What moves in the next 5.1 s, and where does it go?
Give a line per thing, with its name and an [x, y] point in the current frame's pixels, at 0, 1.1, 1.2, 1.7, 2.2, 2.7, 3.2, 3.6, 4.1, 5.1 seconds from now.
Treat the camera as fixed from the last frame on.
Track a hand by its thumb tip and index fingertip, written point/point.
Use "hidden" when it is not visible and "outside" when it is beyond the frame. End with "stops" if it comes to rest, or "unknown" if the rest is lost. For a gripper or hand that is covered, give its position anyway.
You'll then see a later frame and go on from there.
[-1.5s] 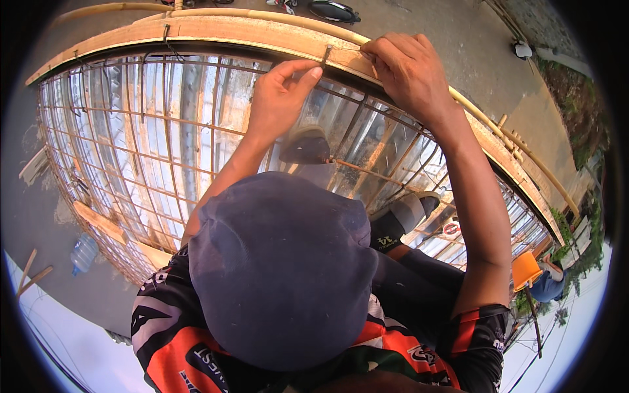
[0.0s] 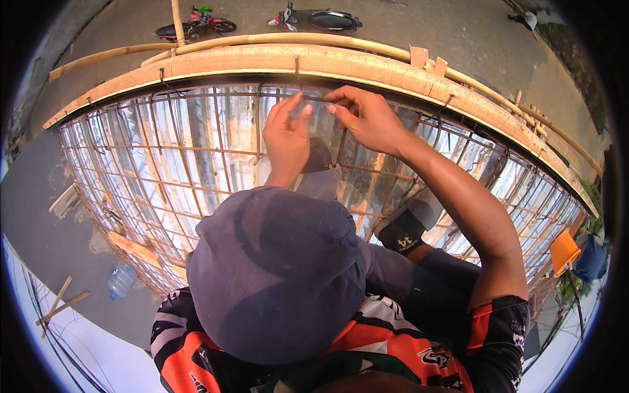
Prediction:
thin dark tie wire: [301, 90] [301, 85] [300, 87] [300, 86] [303, 92] [306, 103] [313, 102] [312, 95] [305, 88] [314, 90]
left hand: [309, 109]/[304, 96] [306, 94]/[296, 96] [306, 92]/[295, 94] [298, 88]/[305, 97] [299, 99]/[294, 98] [311, 116]/[309, 109] [314, 111]/[304, 99] [314, 94]/[298, 89] [305, 100]/[295, 89] [311, 106]/[298, 89]
right hand: [330, 110]/[330, 100] [340, 113]/[324, 95] [339, 127]/[324, 106] [310, 133]/[315, 95] [311, 127]/[309, 93] [311, 117]/[309, 102] [327, 108]/[328, 106] [335, 111]/[331, 100] [336, 173]/[324, 151] [335, 147]/[325, 128]

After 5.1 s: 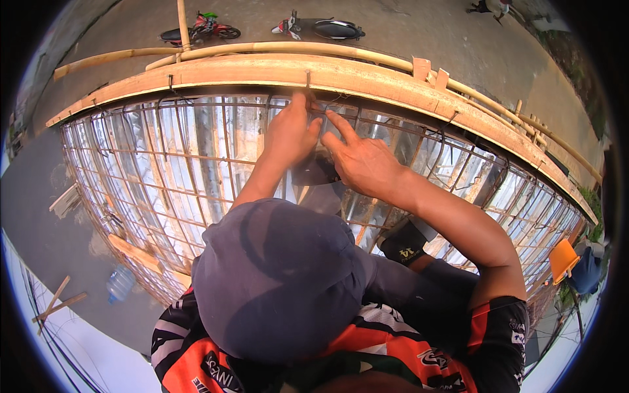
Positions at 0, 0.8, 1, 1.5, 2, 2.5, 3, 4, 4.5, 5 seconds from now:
thin dark tie wire: [322, 103] [315, 112] [308, 113] [313, 115] [320, 113] [319, 113] [316, 108] [312, 110] [311, 116] [305, 127]
left hand: [318, 119]/[306, 101] [312, 119]/[311, 118] [306, 121]/[305, 119] [312, 116]/[313, 120] [315, 109]/[319, 116] [320, 123]/[310, 120] [318, 119]/[314, 119] [308, 125]/[301, 132] [304, 127]/[314, 133] [288, 111]/[291, 130]
right hand: [341, 160]/[333, 142] [333, 134]/[327, 121] [320, 130]/[319, 114] [325, 128]/[326, 109] [328, 128]/[328, 110] [340, 122]/[339, 118] [341, 115]/[338, 104] [348, 119]/[345, 113] [321, 123]/[318, 124] [321, 153]/[318, 138]

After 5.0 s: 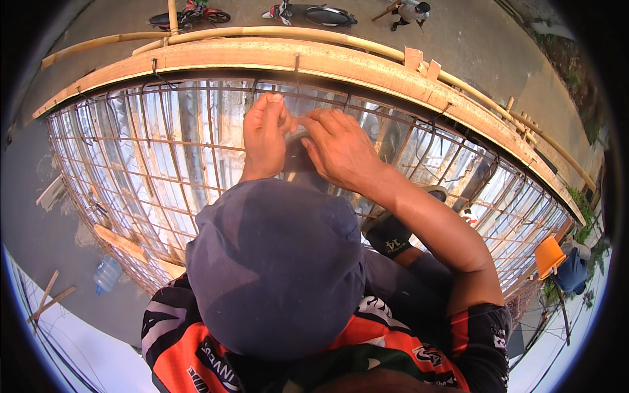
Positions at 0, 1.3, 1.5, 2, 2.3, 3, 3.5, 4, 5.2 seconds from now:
thin dark tie wire: [294, 110] [296, 81] [301, 79] [299, 79] [295, 78] [293, 82] [290, 103] [303, 83] [296, 72]
left hand: [277, 94]/[279, 113] [286, 86]/[288, 84] [299, 83]/[305, 79] [296, 80]/[298, 81] [287, 82]/[291, 87] [288, 82]/[283, 85] [278, 108]/[292, 109] [318, 151]/[326, 145] [281, 76]/[286, 80]
right hand: [309, 137]/[307, 122] [327, 106]/[307, 83] [326, 109]/[308, 85] [322, 105]/[308, 86] [338, 106]/[328, 88] [313, 114]/[308, 101] [300, 102]/[297, 92] [322, 109]/[312, 85] [322, 102]/[312, 87]

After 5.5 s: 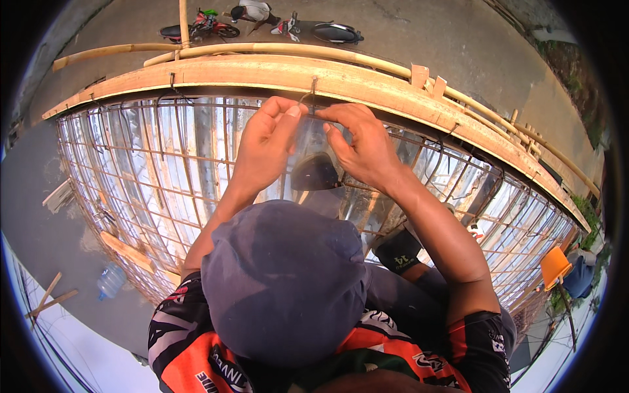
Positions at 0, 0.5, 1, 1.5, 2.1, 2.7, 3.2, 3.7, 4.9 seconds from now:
thin dark tie wire: [308, 98] [324, 88] [305, 94] [319, 63] [320, 176] hidden hidden hidden hidden
left hand: [298, 112]/[308, 115] [344, 121]/[356, 125] [309, 138]/[324, 137] [339, 95]/[352, 113] [306, 191]/[283, 207] [251, 203]/[252, 189] [185, 106]/[179, 100] [186, 102]/[184, 105] [179, 99]/[183, 99]
right hand: [331, 127]/[325, 115] [332, 86]/[331, 95] [303, 115]/[306, 112] [327, 52]/[326, 62] [335, 169]/[333, 160] [368, 107]/[364, 80] [365, 110]/[358, 82] stops

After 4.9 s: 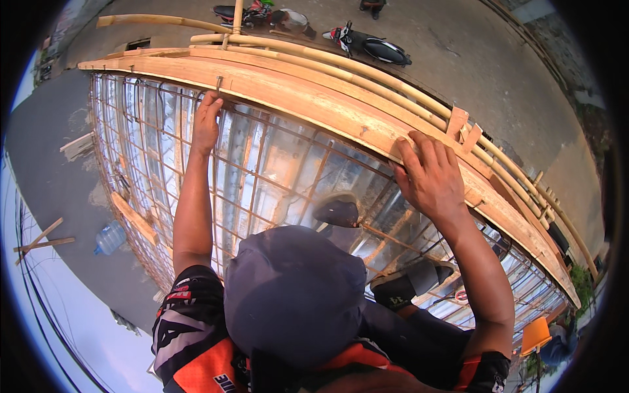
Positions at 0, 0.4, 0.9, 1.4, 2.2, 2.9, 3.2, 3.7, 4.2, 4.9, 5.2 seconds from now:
thin dark tie wire: [218, 93] [220, 99] [218, 94] [220, 96] [219, 92] [221, 92] [225, 93] [223, 90] [218, 90] [222, 86] [221, 67]
left hand: [220, 100]/[223, 100] [223, 103]/[229, 105] [230, 95]/[216, 92] [224, 98]/[219, 100] [230, 96]/[227, 93] [223, 96]/[219, 102] [237, 93]/[245, 98] [231, 94]/[231, 93] [227, 89]/[221, 94] [222, 81]/[224, 93] [222, 64]/[222, 78]

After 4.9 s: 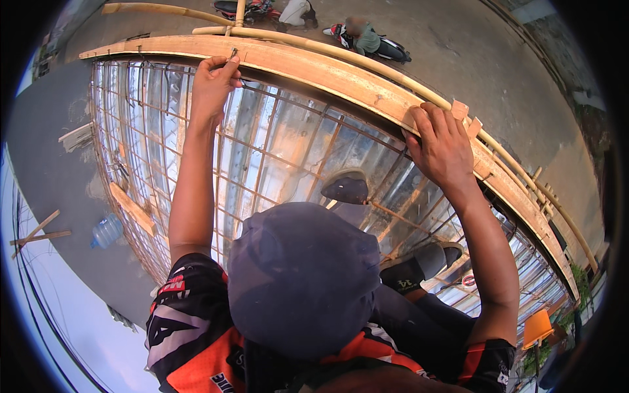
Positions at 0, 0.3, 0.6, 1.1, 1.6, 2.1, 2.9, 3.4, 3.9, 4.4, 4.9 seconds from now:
thin dark tie wire: [234, 61] [234, 43] [228, 57] [232, 59] [249, 84] [249, 84] [246, 87] [249, 88] [260, 88] [258, 85] [239, 82]
left hand: [235, 54]/[236, 67] [237, 39]/[234, 54] [218, 42]/[220, 54] [232, 26]/[230, 40] [238, 143]/[238, 157] [244, 116]/[237, 107] [252, 85]/[254, 86] [253, 95]/[249, 92] [260, 90]/[260, 84] [254, 78]/[263, 83] [245, 83]/[241, 90]

